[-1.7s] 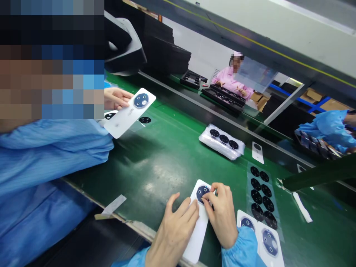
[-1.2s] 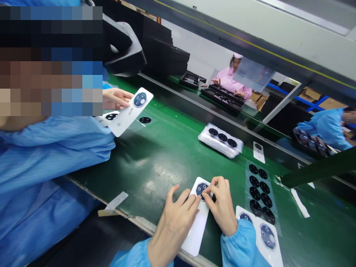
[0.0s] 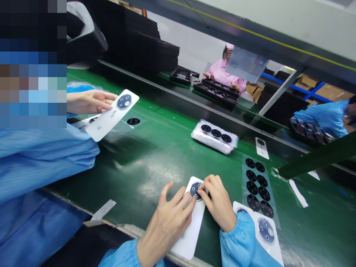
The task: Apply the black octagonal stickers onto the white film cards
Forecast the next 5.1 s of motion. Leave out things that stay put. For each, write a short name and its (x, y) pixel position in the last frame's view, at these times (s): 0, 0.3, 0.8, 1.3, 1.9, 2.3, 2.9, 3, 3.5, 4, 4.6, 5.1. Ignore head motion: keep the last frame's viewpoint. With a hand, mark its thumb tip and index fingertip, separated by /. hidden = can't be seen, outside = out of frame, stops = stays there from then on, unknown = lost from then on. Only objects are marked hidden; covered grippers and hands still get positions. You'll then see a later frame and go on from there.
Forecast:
left hand: (192, 205)/(199, 199) (193, 205)/(200, 198) (192, 205)/(200, 198) (187, 202)/(194, 199) (190, 207)/(194, 201) (189, 206)/(195, 199) (187, 205)/(195, 200) (187, 205)/(196, 199) (188, 202)/(196, 196) (188, 196)/(194, 191) stops
right hand: (202, 188)/(201, 194) (204, 188)/(202, 192) (205, 188)/(202, 192) (209, 185)/(209, 195) (201, 191)/(197, 194) (201, 192)/(197, 197) (202, 187)/(200, 193) (203, 187)/(200, 192) (202, 184)/(199, 188) (200, 184)/(195, 188) stops

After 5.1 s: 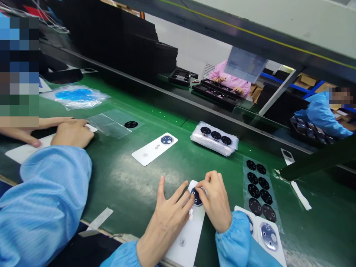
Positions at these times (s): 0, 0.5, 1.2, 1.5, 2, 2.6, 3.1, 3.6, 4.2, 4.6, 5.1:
white card with octagonal camera plate: (155, 149) (155, 149) (155, 149) (155, 149) (167, 158) (189, 173) (241, 257) (235, 255) (233, 253) (228, 250) (228, 249)
left hand: (187, 202)/(196, 197) (188, 203)/(196, 197) (190, 207)/(196, 202) (183, 189)/(186, 185) unknown
right hand: (200, 187)/(196, 192) (197, 192)/(193, 199) (232, 176)/(235, 186) (234, 172)/(236, 177) (264, 201)/(259, 203) outside/(246, 263) (261, 247)/(253, 250) (250, 235)/(243, 242) (248, 231)/(240, 239) (243, 228)/(240, 237) (244, 228)/(241, 237)

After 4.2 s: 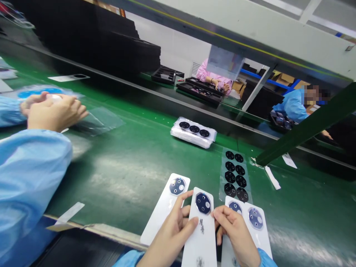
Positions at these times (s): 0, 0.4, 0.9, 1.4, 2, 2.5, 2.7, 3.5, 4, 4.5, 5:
left hand: (200, 215)/(196, 193) (191, 219)/(193, 197) (191, 217)/(193, 194) (191, 216)/(194, 193) (191, 215)/(193, 193) (191, 220)/(196, 209) (193, 229)/(199, 218) (195, 224)/(201, 220) (196, 225)/(200, 219) (195, 225)/(201, 218) (192, 224)/(199, 218)
right hand: (214, 209)/(210, 219) (211, 208)/(211, 217) (212, 208)/(211, 217) (213, 207)/(211, 216) (212, 208)/(211, 216) (209, 206)/(208, 214) (210, 206)/(207, 212) (206, 203)/(203, 207) (205, 203)/(200, 208) (205, 198)/(203, 205) (203, 193)/(199, 199)

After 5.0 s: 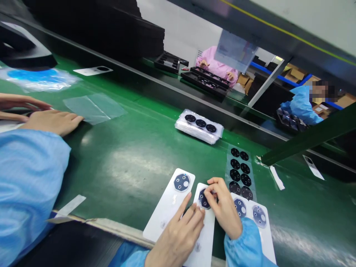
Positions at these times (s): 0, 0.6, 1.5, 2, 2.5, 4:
left hand: (198, 222)/(204, 216) (200, 218)/(205, 214) (203, 197)/(214, 201) (207, 191)/(212, 195) (206, 183)/(215, 188) (178, 184)/(188, 184)
right hand: (208, 190)/(205, 196) (224, 163)/(222, 167) (219, 227)/(207, 221) (222, 228)/(208, 219) (224, 216)/(213, 211) (189, 216)/(178, 217)

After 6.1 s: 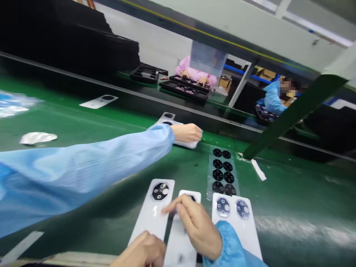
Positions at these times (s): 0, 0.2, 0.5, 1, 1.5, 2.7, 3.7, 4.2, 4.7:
right hand: (179, 205)/(168, 215) (216, 220)/(205, 234) (247, 224)/(236, 225) (242, 230)/(227, 222) (242, 230)/(227, 221) (259, 242)/(236, 238) (260, 232)/(247, 227) (260, 232)/(247, 223) (261, 233)/(247, 224)

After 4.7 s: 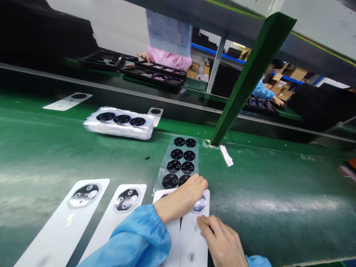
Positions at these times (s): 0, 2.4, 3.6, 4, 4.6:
white card with octagonal camera plate: (63, 224) (63, 224) (12, 266) outside (39, 238)
right hand: (205, 231)/(198, 220) (185, 189)/(180, 185) (173, 187)/(166, 179) (175, 188)/(166, 178) (173, 188)/(163, 177)

